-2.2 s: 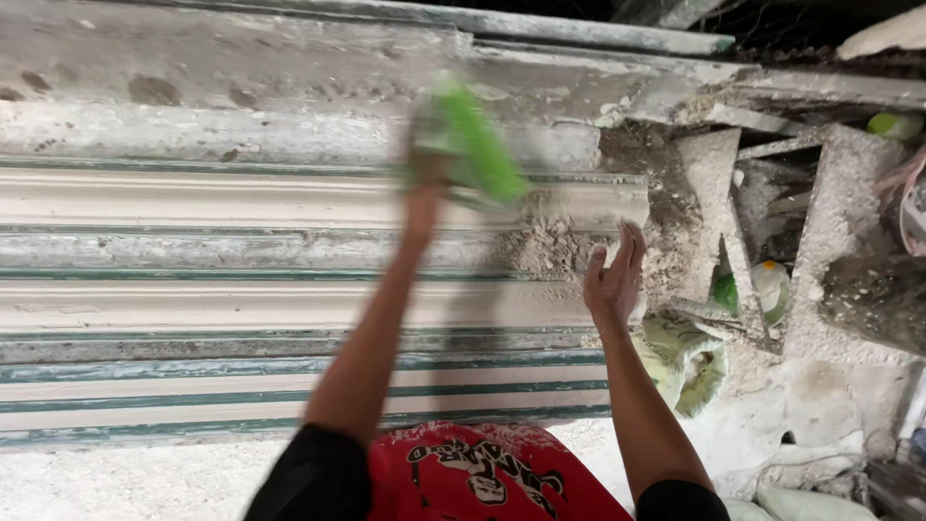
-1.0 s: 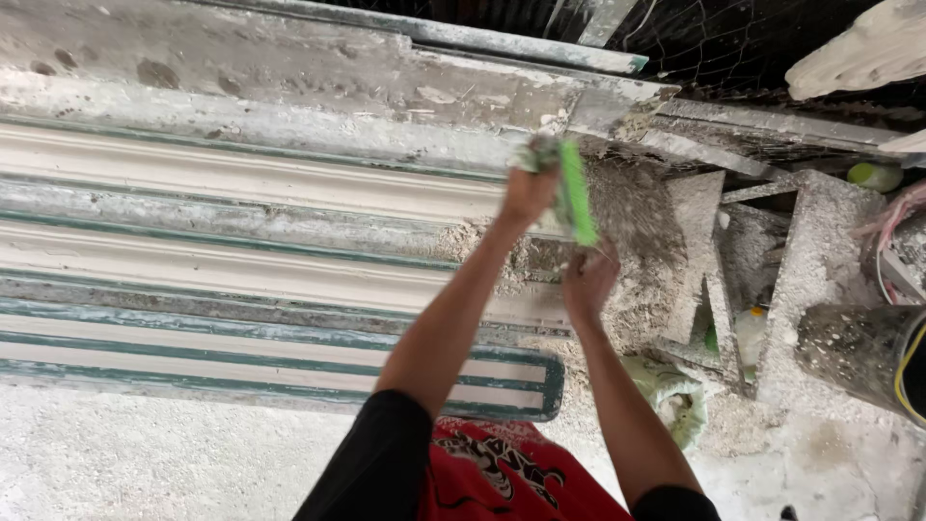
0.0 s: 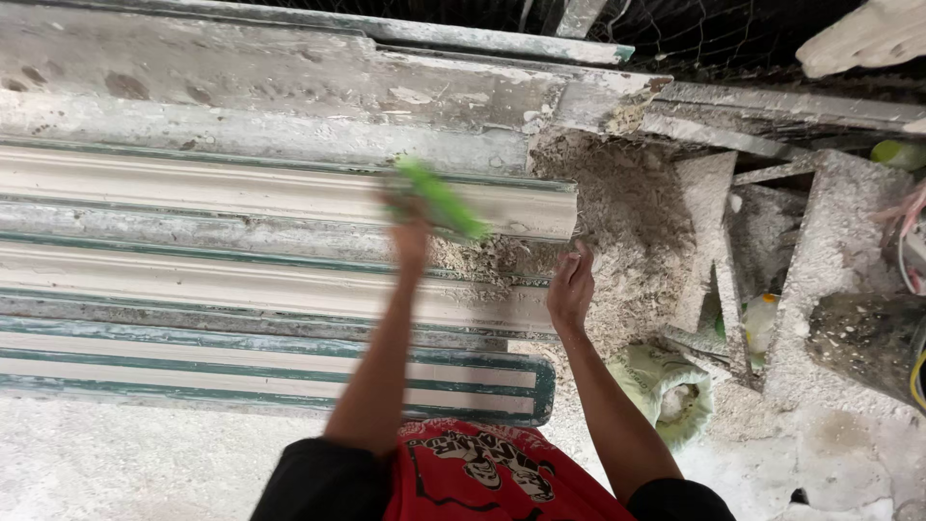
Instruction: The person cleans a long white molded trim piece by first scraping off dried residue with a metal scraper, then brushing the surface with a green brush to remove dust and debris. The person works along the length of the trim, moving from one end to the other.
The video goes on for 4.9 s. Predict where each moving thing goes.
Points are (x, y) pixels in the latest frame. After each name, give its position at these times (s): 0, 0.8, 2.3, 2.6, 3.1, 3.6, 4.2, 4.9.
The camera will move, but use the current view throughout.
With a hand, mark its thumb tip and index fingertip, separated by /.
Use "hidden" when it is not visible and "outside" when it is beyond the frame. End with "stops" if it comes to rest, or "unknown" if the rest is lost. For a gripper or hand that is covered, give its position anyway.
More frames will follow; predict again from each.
green hand brush: (434, 200) (477, 242) (555, 298) (478, 278) (530, 300) (249, 309) (481, 336) (500, 304)
left hand: (399, 181)/(385, 150) (475, 243)/(481, 239) (571, 303)/(556, 263) (464, 283)/(452, 237) (536, 323)/(530, 277) (231, 332)/(198, 304) (467, 336)/(442, 297) (484, 310)/(459, 276)
right hand: (575, 247)/(580, 234) (603, 271)/(597, 263) (601, 276)/(580, 273) (628, 286)/(625, 289) (595, 304)/(558, 300) (608, 351)/(611, 345) (616, 318)/(626, 310) (621, 289)/(616, 276)

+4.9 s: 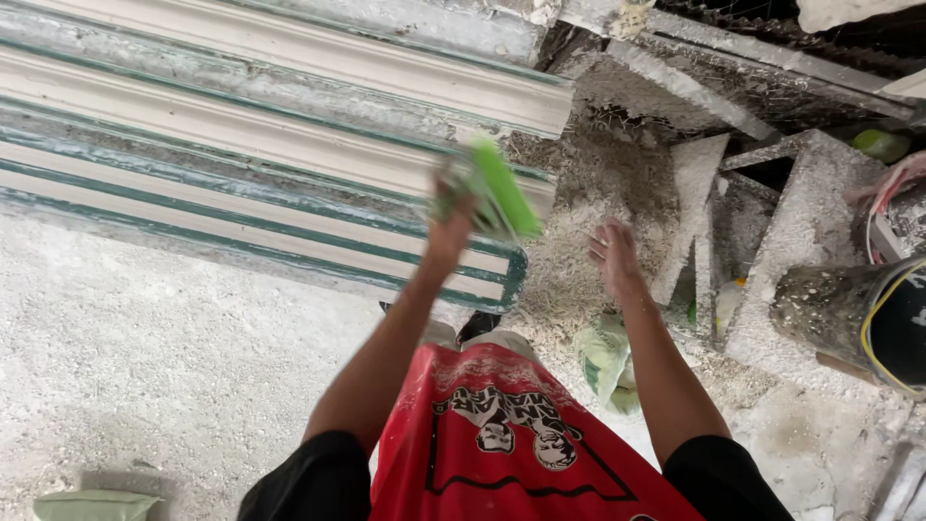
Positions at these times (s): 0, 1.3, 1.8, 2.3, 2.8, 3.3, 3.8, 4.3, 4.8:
green hand brush: (492, 192) (228, 358) (38, 347) outside outside outside hidden hidden hidden
left hand: (475, 194)/(456, 160) (212, 369)/(232, 358) (30, 364)/(51, 354) outside outside outside outside outside outside
right hand: (608, 212)/(605, 209) (304, 246)/(294, 258) (92, 266)/(102, 285) outside outside outside unknown

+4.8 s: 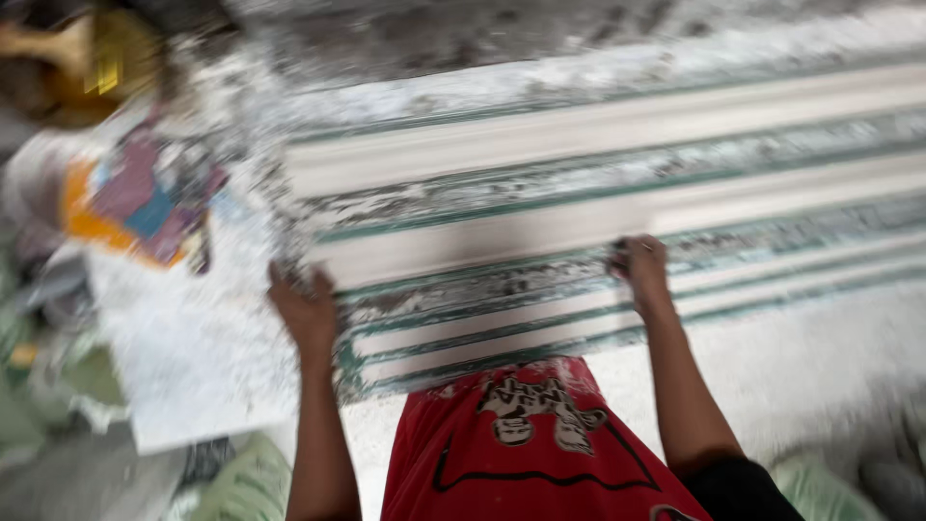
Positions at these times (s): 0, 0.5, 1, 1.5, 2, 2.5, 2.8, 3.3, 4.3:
long white molded trim piece: (608, 221) (651, 217) (654, 208) (677, 212) (672, 210) (715, 204) (732, 202) (761, 194) (778, 195)
left hand: (320, 270)/(289, 262) (311, 267)/(309, 283) (304, 266)/(308, 282) (298, 271)/(300, 288) (419, 272)/(409, 260) (555, 253)/(561, 253) (540, 241)/(544, 242) (530, 233)/(535, 244) (531, 228)/(528, 240)
right hand: (629, 233)/(630, 234) (624, 229)/(620, 230) (630, 218)/(624, 219) (635, 215)/(633, 222) (628, 208)/(626, 216) (618, 211)/(616, 220) (595, 233)/(580, 235) (853, 200)/(846, 201) outside

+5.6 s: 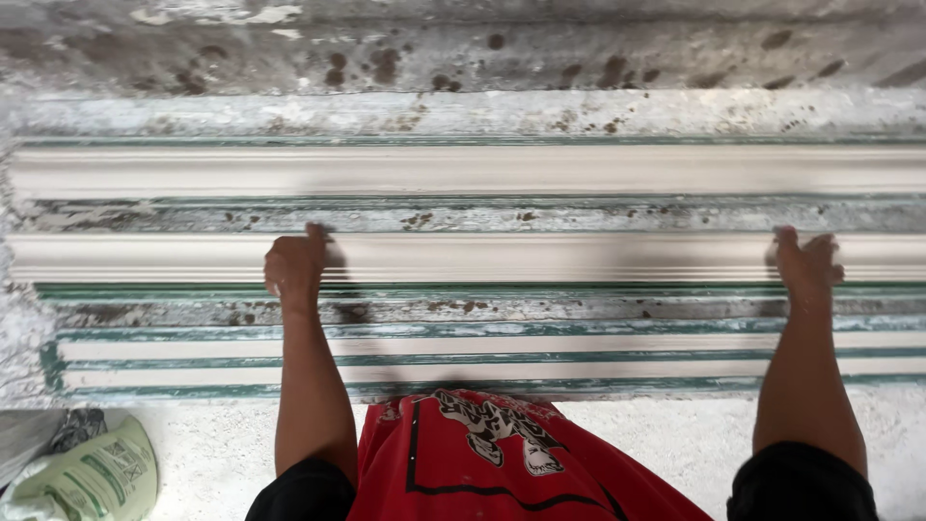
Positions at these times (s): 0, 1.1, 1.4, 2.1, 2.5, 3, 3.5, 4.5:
long white molded trim piece: (535, 258) (511, 272) stops
long green-edged gray mold with white plaster trim: (521, 169) (521, 169) (474, 167) (483, 180) stops
left hand: (314, 218)/(293, 256) (50, 172)/(19, 167) outside (1, 148)/outside (53, 152)/(58, 179) (50, 156)/(53, 174) (18, 142)/(22, 171) (47, 151)/(71, 184)
right hand: (784, 221)/(832, 232) (436, 168)/(428, 176) (435, 162)/(442, 173) (441, 166)/(452, 179) (442, 168)/(453, 179) (447, 168)/(455, 181) stops

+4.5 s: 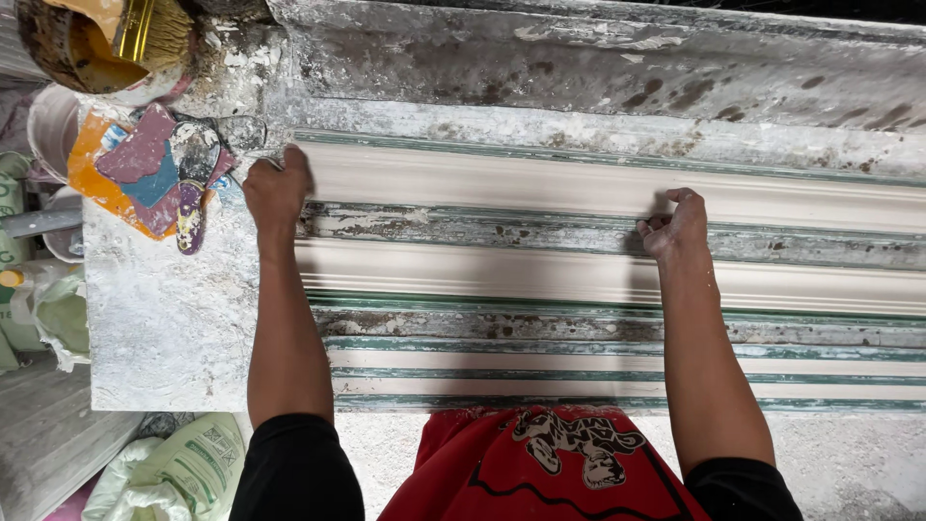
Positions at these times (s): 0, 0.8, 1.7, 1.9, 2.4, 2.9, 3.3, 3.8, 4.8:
long green-edged gray mold with white plaster trim: (608, 190) (615, 194) (653, 194) (674, 178) (745, 191) (746, 207) (738, 199) (696, 187) (685, 177)
left hand: (296, 146)/(302, 180) (302, 140)/(292, 180) (511, 189)/(492, 135) (641, 208)/(664, 165) (611, 193)/(627, 179) (616, 202)/(617, 194) (627, 177)/(613, 159) (623, 164)/(616, 142) (630, 148)/(631, 127)
right hand: (673, 190)/(668, 200) (676, 198)/(670, 201) (704, 194)/(690, 203) (701, 187)/(685, 198) outside outside outside (895, 164)/(894, 163) (858, 152)/(851, 152)

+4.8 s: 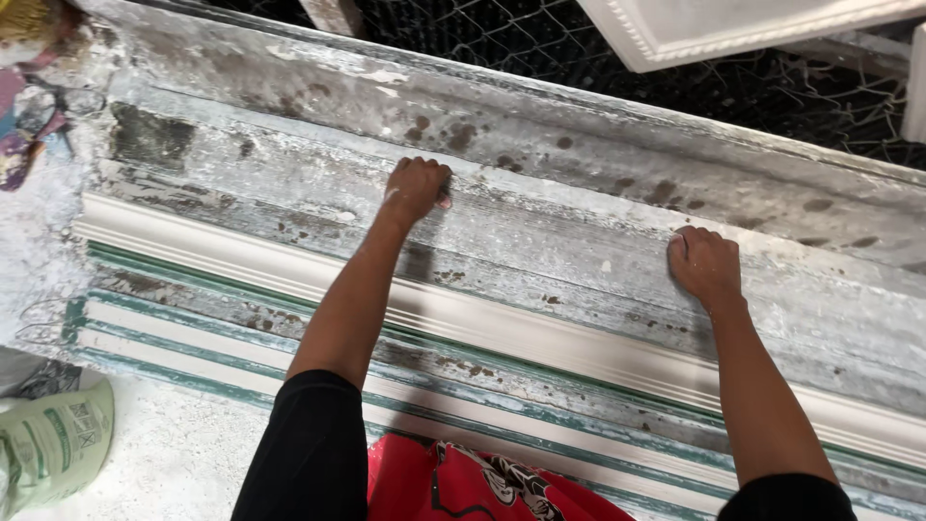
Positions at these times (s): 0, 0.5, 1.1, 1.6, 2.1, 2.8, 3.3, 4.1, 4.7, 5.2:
long green-edged gray mold with white plaster trim: (543, 239) (551, 233) (555, 241) (554, 246) (550, 242) (546, 230) (448, 219) (369, 202) (340, 196) (353, 197)
left hand: (448, 190)/(450, 172) (448, 198)/(444, 182) (451, 198)/(447, 185) (448, 202)/(446, 189) (447, 199)/(449, 174) (456, 190)/(451, 174) (338, 161)/(311, 131) (209, 175)/(222, 189) (176, 155)/(203, 178) (191, 161)/(212, 183)
right hand: (679, 236)/(683, 239) (685, 243)/(688, 243) (689, 239)/(695, 252) (694, 246)/(694, 252) (680, 233)/(681, 247) (666, 218)/(670, 226) (472, 185)/(486, 187) (229, 140)/(248, 134) (236, 145)/(263, 141) (226, 137)/(235, 128)

